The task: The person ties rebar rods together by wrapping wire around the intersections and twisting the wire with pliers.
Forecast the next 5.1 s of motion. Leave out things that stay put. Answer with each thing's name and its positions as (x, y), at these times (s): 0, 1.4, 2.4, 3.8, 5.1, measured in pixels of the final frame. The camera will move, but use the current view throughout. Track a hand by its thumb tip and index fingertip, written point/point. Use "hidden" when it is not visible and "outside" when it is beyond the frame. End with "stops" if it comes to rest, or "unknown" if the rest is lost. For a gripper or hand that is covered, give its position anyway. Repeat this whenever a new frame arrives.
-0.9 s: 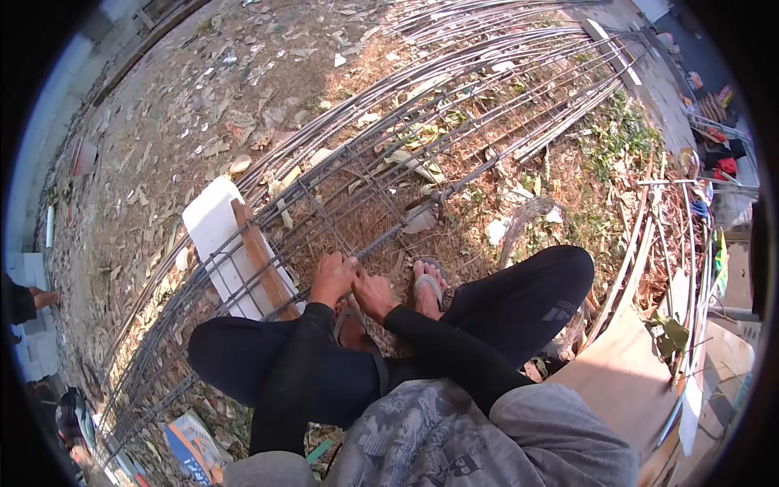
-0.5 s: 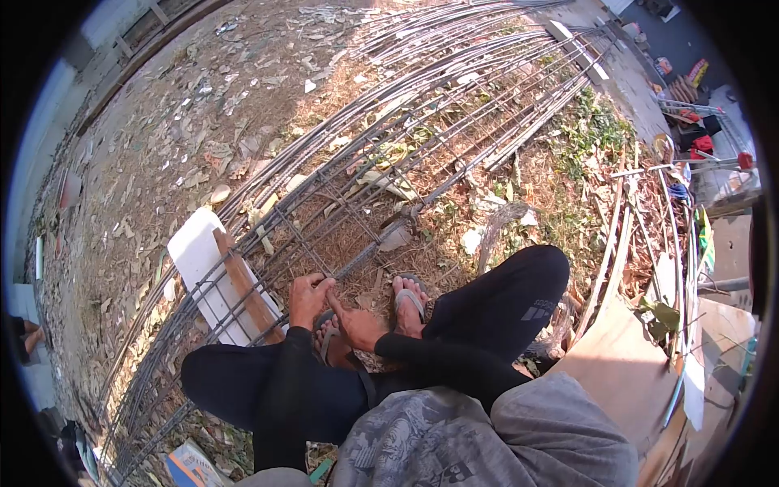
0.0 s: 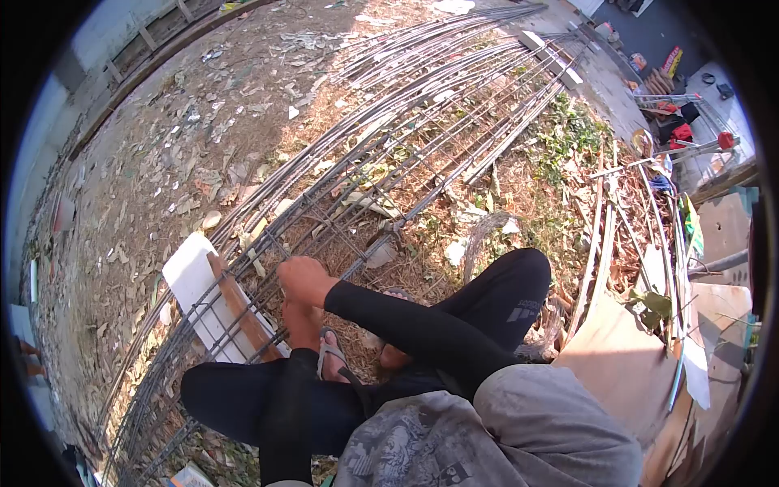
rusty metal pliers: (397, 233) (397, 233) (397, 233) (379, 261) (356, 319)
left hand: (314, 299)/(308, 289) (320, 298)/(321, 302) stops
right hand: (289, 284)/(292, 280) (324, 299)/(334, 294) (334, 304)/(336, 310) (385, 292)/(373, 282) (367, 334)/(358, 327)

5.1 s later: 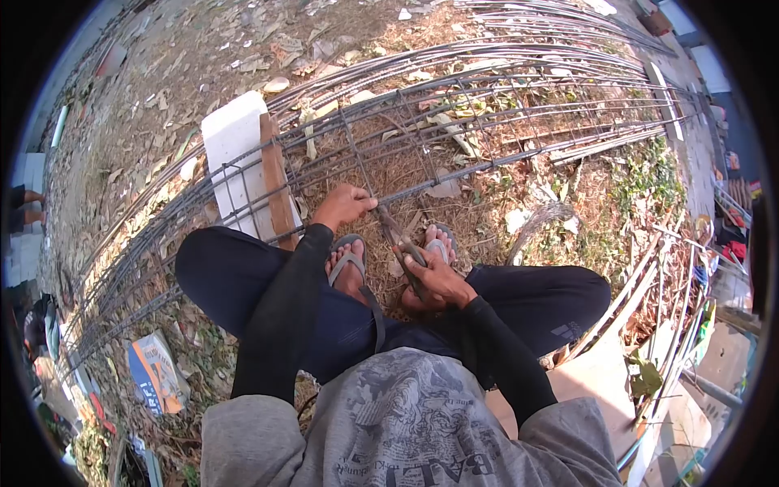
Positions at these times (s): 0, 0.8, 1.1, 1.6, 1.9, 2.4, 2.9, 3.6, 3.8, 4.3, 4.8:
rusty metal pliers: (399, 241) (395, 241) (397, 236) (404, 235) (403, 235) (399, 240) (403, 244) (414, 247) (416, 251) (413, 246) (410, 242)
left hand: (376, 202)/(368, 207) (376, 199)/(371, 204) (377, 195)/(372, 201) (375, 195)/(369, 200) (376, 194)/(370, 201) (376, 194)/(370, 204) (385, 211)/(372, 220) (401, 207)/(407, 222) (399, 204)/(407, 219) (401, 205)/(406, 220) (403, 211)/(411, 222)
right hand: (407, 262)/(399, 250) (401, 264)/(394, 278) (404, 265)/(409, 259) (421, 275)/(438, 231) (420, 275)/(434, 236) (405, 264)/(406, 257) (402, 293)/(406, 277) (408, 275)/(413, 275) (415, 282)/(425, 267) (411, 275)/(414, 261) (421, 252)/(434, 237)

